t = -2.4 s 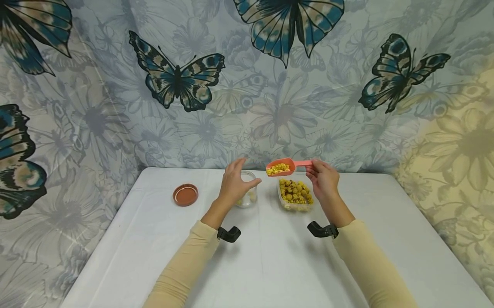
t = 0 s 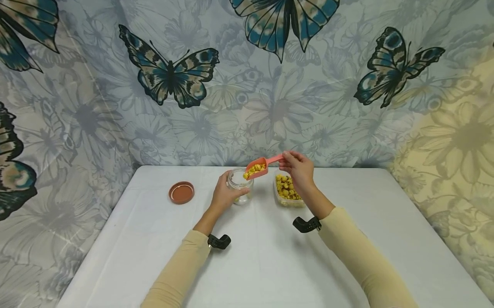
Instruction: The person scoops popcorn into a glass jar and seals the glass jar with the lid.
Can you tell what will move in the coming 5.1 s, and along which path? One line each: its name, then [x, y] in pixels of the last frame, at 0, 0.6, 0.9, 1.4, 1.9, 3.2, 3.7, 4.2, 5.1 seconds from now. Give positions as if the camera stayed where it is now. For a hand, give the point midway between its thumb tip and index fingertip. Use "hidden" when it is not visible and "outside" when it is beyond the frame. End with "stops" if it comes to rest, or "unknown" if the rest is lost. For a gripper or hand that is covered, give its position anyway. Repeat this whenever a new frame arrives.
pink plastic scoop: [261, 166] [257, 164] [258, 165] [261, 166] [260, 166] [262, 166] [265, 165] [269, 162] [280, 157]
left hand: [247, 179] [247, 180] [246, 180] [247, 181] [246, 181] [246, 180] [247, 180] [246, 177] [258, 171]
right hand: [291, 151] [280, 145] [283, 147] [290, 150] [291, 151] [294, 153] [298, 152] [302, 149] [316, 142]

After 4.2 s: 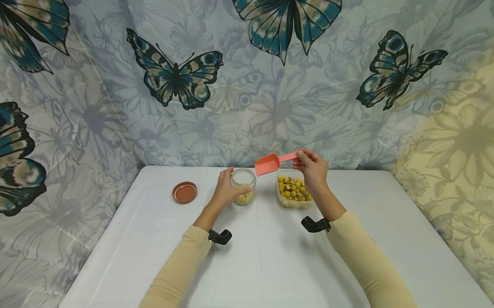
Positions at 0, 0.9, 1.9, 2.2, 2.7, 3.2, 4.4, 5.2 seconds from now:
pink plastic scoop: [271, 163] [283, 158] [294, 157] [297, 158] [301, 164] [304, 165] [304, 174] [304, 178]
left hand: [248, 177] [261, 171] [279, 175] [283, 178] [286, 182] [286, 187] unknown
right hand: [305, 150] [318, 143] [330, 141] [332, 142] [333, 147] [334, 148] [312, 164] [314, 165]

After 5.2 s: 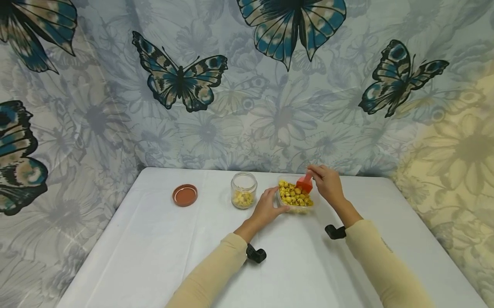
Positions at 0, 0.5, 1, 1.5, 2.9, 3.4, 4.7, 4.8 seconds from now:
right hand: [316, 170] [327, 164] [331, 175] [331, 180] [338, 185] [340, 184] stops

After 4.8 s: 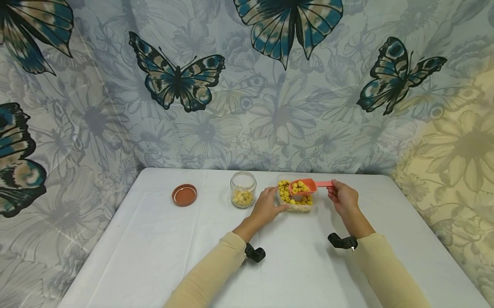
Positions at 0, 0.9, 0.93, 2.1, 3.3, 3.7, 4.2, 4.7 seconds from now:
pink plastic scoop: [308, 186] [304, 179] [305, 179] [287, 169] [273, 170] stops
left hand: [291, 196] [291, 188] [291, 187] [270, 175] [252, 176] [249, 180] stops
right hand: [340, 180] [337, 172] [337, 171] [320, 161] [306, 162] [304, 162] stops

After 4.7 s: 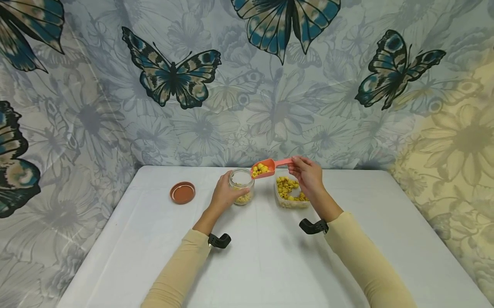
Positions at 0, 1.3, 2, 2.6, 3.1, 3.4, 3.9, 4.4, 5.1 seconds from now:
pink plastic scoop: [268, 167] [260, 163] [259, 163] [262, 164] [262, 164] [262, 164] [263, 164] [265, 163] [270, 157]
right hand: [300, 157] [282, 144] [282, 145] [289, 147] [291, 150] [292, 149] [293, 149] [296, 148] [303, 143]

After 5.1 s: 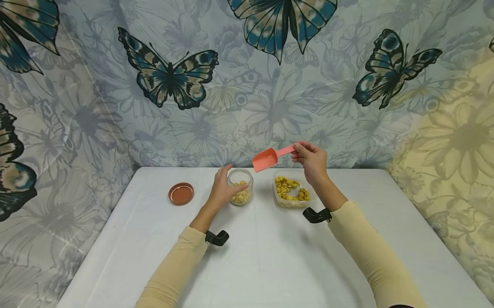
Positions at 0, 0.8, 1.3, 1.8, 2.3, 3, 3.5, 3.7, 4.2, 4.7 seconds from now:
pink plastic scoop: [269, 157] [280, 157] [287, 156] [294, 161] [299, 167] [304, 174] [305, 176] [305, 176] [301, 179] [305, 186]
left hand: [246, 174] [256, 168] [268, 168] [278, 173] [284, 177] [288, 187] [288, 189] stops
right hand: [301, 143] [313, 140] [321, 140] [326, 141] [327, 146] [323, 152] [317, 156] [313, 159] [309, 164] [324, 164]

